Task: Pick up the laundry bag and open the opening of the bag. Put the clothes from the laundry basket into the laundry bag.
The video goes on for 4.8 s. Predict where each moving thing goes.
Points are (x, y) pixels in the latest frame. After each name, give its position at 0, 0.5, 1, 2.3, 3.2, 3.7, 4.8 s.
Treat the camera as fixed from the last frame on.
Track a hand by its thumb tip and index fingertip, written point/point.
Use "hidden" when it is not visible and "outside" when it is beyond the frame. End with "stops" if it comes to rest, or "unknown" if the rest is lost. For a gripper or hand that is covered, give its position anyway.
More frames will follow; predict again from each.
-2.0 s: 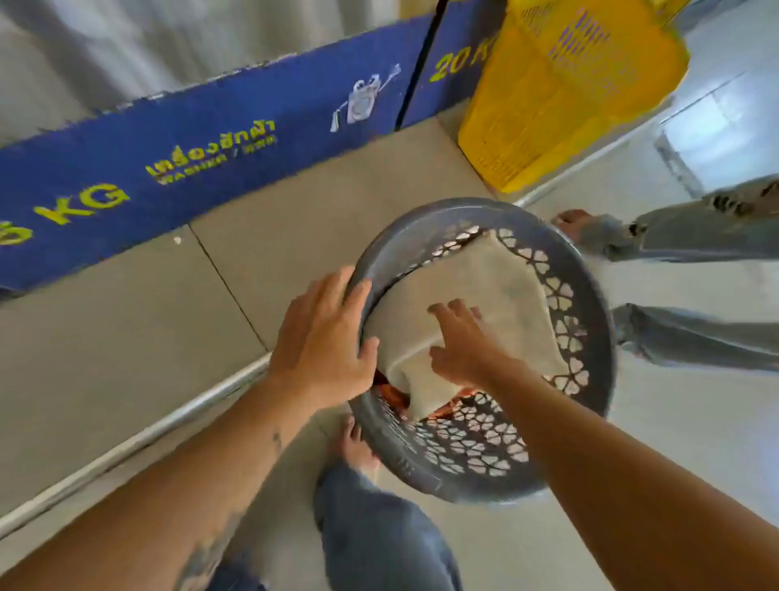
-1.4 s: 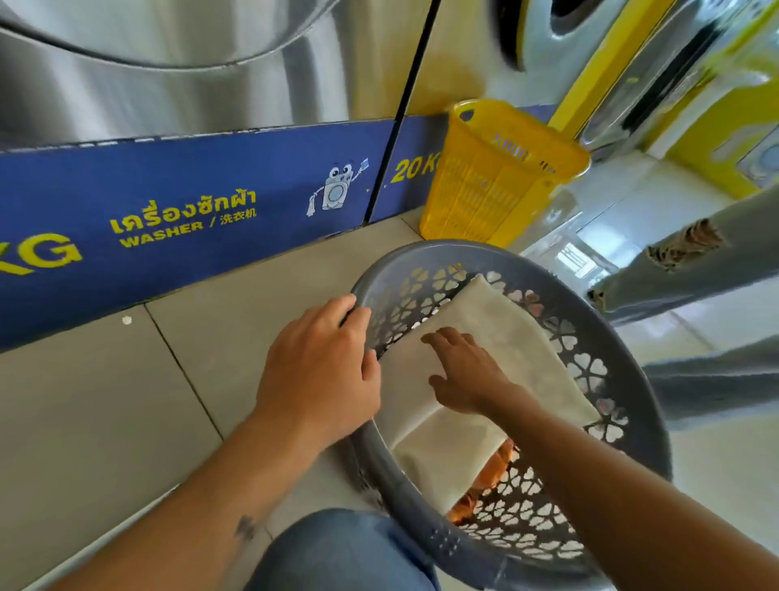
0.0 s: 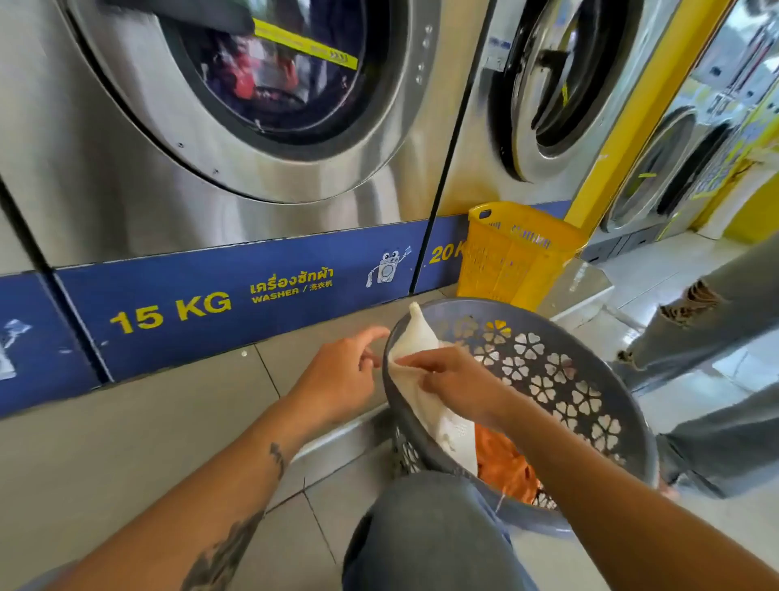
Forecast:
cream mesh laundry bag: (428, 396) (430, 381) (413, 387) (405, 399) (248, 245) (283, 419) (328, 419)
orange garment: (505, 465) (505, 465) (505, 465) (505, 465) (505, 465) (505, 465) (452, 473)
left hand: (366, 358)/(390, 329) (375, 384)/(412, 378) (372, 376)/(386, 372) (371, 338)/(407, 307) (36, 54)/outside (215, 332)/(258, 287) (314, 363)/(351, 347)
right hand: (431, 384)/(395, 367) (441, 407)/(395, 414) (410, 416)/(415, 379) (431, 414)/(424, 374) (293, 297)/(343, 192) (316, 370)/(347, 343) (451, 480)/(430, 429)

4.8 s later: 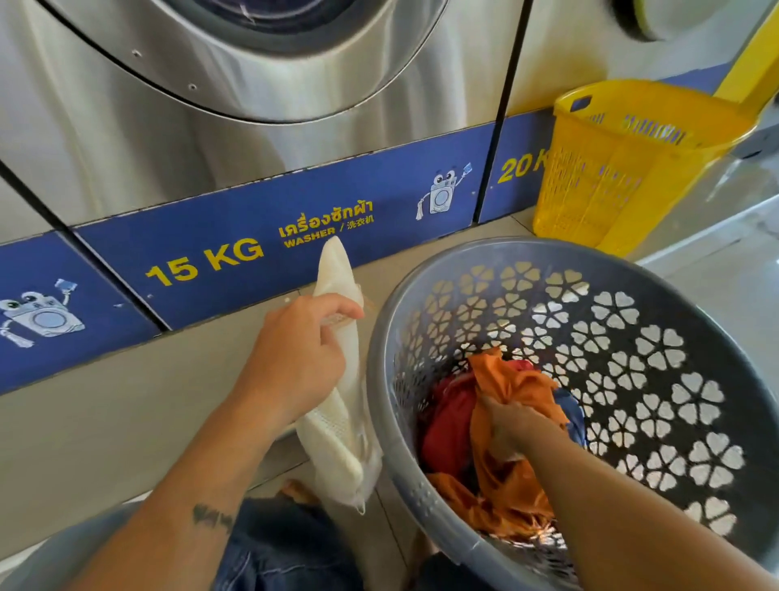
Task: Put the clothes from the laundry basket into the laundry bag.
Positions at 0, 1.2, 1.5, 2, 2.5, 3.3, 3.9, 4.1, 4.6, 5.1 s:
cream mesh laundry bag: (338, 396) (271, 383) (268, 386) (270, 414) (254, 417) (264, 437) (260, 445) (259, 445) (245, 452) (254, 472)
orange garment: (505, 451) (325, 472) (328, 431) (336, 439) (326, 387) (279, 414) (301, 426) (282, 437) (290, 439) (232, 460)
left hand: (315, 331)/(363, 310) (238, 309)/(284, 265) (234, 315)/(279, 270) (246, 320)/(291, 277) (232, 313)/(266, 252) (240, 322)/(279, 271) (222, 326)/(259, 274) (235, 331)/(271, 280) (214, 333)/(252, 280) (229, 343)/(265, 286)
right hand: (508, 451)/(486, 389) (335, 357)/(338, 323) (315, 419)/(299, 412) (357, 384)/(356, 356) (292, 411)/(293, 391) (327, 394)/(339, 336) (333, 429)/(346, 355) (327, 416)/(345, 355) (340, 424)/(343, 348) (285, 432)/(275, 394)

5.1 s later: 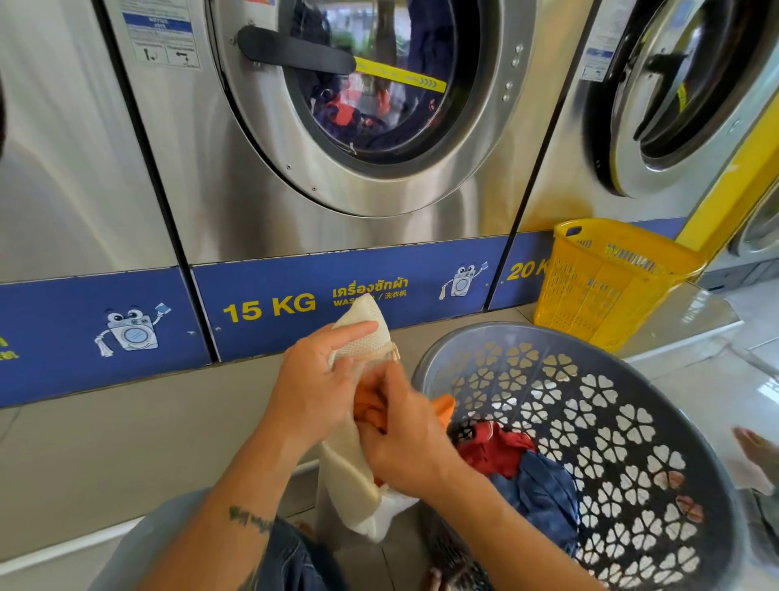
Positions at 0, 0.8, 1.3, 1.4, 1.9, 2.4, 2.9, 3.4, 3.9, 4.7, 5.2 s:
cream mesh laundry bag: (349, 448) (351, 451) (374, 434) (381, 437) (392, 427) (388, 429) (367, 439) (332, 430) (342, 431) (334, 439) (338, 446)
orange garment: (375, 412) (372, 423) (394, 452) (399, 453) (408, 428) (408, 427) (390, 444) hidden hidden hidden hidden
red garment: (493, 448) (493, 448) (493, 448) (493, 448) (493, 448) (469, 387) (521, 419) (438, 451) (378, 438) (392, 453) (366, 462)
left hand: (344, 355)/(375, 320) (347, 356)/(376, 325) (358, 364)/(386, 330) (363, 365)/(392, 332) (387, 353)/(414, 326) (385, 349)/(415, 323) (348, 357)/(374, 319) (318, 349)/(336, 304) (333, 358)/(360, 313) (328, 347)/(351, 300) (339, 358)/(364, 313)
right hand: (366, 428)/(363, 398) (364, 426)/(359, 409) (478, 410)/(463, 395) (484, 443)/(471, 422) (472, 457)/(473, 425) (471, 465)/(469, 456) (501, 392)/(492, 379) (374, 431)/(370, 403) (406, 415)/(414, 383) (382, 415)/(380, 370) (415, 431)/(437, 408)

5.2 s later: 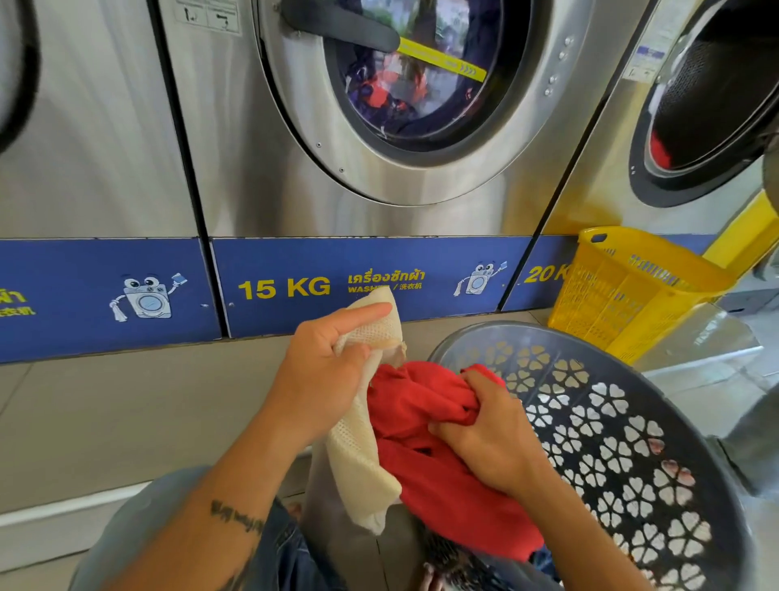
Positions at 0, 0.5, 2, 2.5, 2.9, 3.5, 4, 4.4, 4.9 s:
cream mesh laundry bag: (352, 433) (324, 425) (312, 423) (308, 432) (306, 423) (280, 427) (337, 467) (363, 475) (382, 461)
red garment: (436, 457) (407, 463) (347, 463) (339, 436) (338, 403) (294, 413) (346, 428) (383, 443) (419, 423)
left hand: (359, 344)/(388, 300) (342, 335)/(372, 290) (309, 334)/(349, 305) (310, 340)/(347, 311) (316, 337)/(354, 303) (233, 315)/(267, 277) (298, 348)/(326, 315) (328, 375)/(347, 343) (365, 364)/(383, 337)
right hand: (428, 425)/(453, 404) (392, 425)/(375, 378) (348, 496)/(349, 408) (340, 478)/(337, 427) (327, 411)/(339, 385) (355, 465)/(355, 440) (394, 441)/(380, 435) (456, 405)/(441, 386) (489, 517)/(496, 455)

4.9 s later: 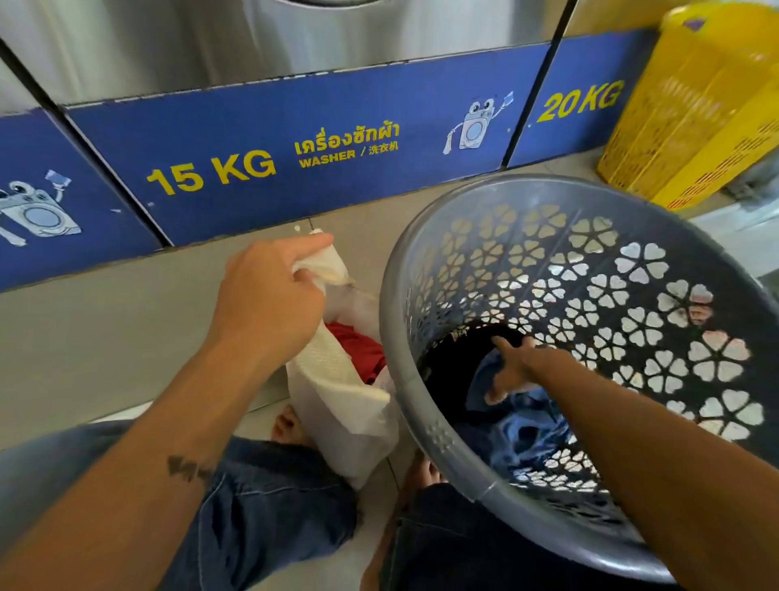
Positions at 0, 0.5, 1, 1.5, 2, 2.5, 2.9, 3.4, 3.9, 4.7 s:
cream mesh laundry bag: (338, 384) (332, 382) (261, 389) (189, 404) (215, 401) (174, 419) (204, 403) (217, 407) (197, 414) (163, 425)
red garment: (359, 350) (350, 347) (297, 350) hidden hidden hidden hidden hidden hidden hidden
blue garment: (517, 420) (509, 427) hidden outside outside outside (74, 487) hidden (164, 463) hidden
left hand: (298, 264)/(321, 222) (281, 264)/(310, 217) (190, 225)/(217, 144) (149, 233)/(140, 150) (169, 240)/(189, 156) (118, 245)/(125, 163) (145, 227)/(153, 142) (203, 244)/(240, 175) (175, 239)/(201, 172) (113, 237)/(126, 169)
right hand: (488, 404)/(498, 337) (500, 386)/(487, 394) (516, 215)/(493, 176) (325, 294)/(302, 222) (375, 311)/(382, 320) (303, 371)/(274, 360) (373, 347)/(351, 307) (301, 357)/(249, 380) (380, 354)/(392, 286) (313, 338)/(290, 275)

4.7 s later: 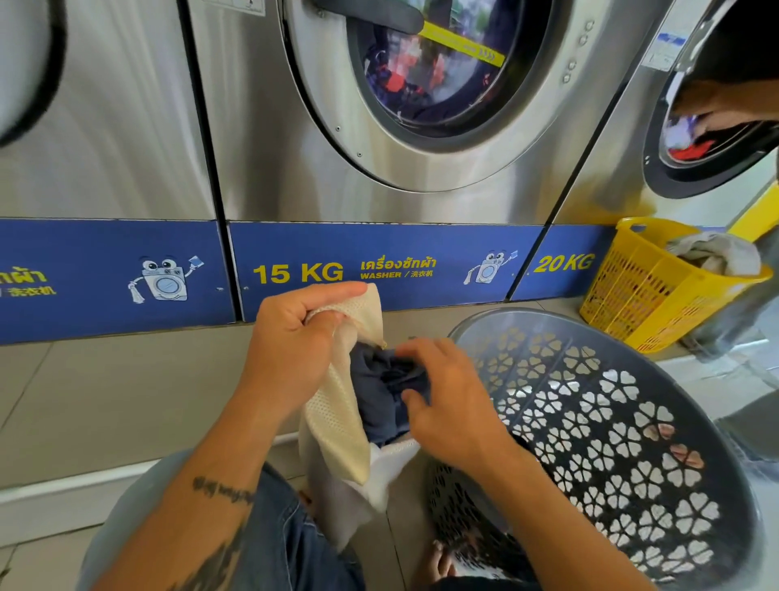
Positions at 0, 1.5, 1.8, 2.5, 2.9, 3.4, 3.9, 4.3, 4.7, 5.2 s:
cream mesh laundry bag: (341, 420) (352, 447) (378, 435) (398, 396) (392, 401) (371, 404) (338, 411) (358, 417) (336, 403) (363, 409)
blue garment: (386, 392) (378, 406) (402, 404) (417, 375) (414, 375) (412, 411) hidden hidden hidden hidden
black garment with patterned trim: (521, 448) (521, 448) (521, 448) (498, 462) (506, 462) (522, 323) (438, 387) (466, 382) (437, 362) (479, 373)
left hand: (334, 310)/(370, 281) (315, 333)/(346, 309) (343, 329)/(370, 302) (382, 304)/(404, 287) (371, 304)/(397, 281) (371, 299)/(395, 267) (349, 314)/(379, 279) (375, 323)/(411, 294) (335, 311)/(362, 277) (371, 326)/(411, 299)
right hand: (406, 392)/(396, 348) (430, 391)/(402, 361) (496, 428)/(489, 388) (467, 516)/(456, 465) (488, 461)/(480, 462) (480, 355)/(465, 335) (398, 403)/(401, 334) (389, 408)/(375, 390) (403, 435)/(397, 374) (371, 401)/(363, 408)

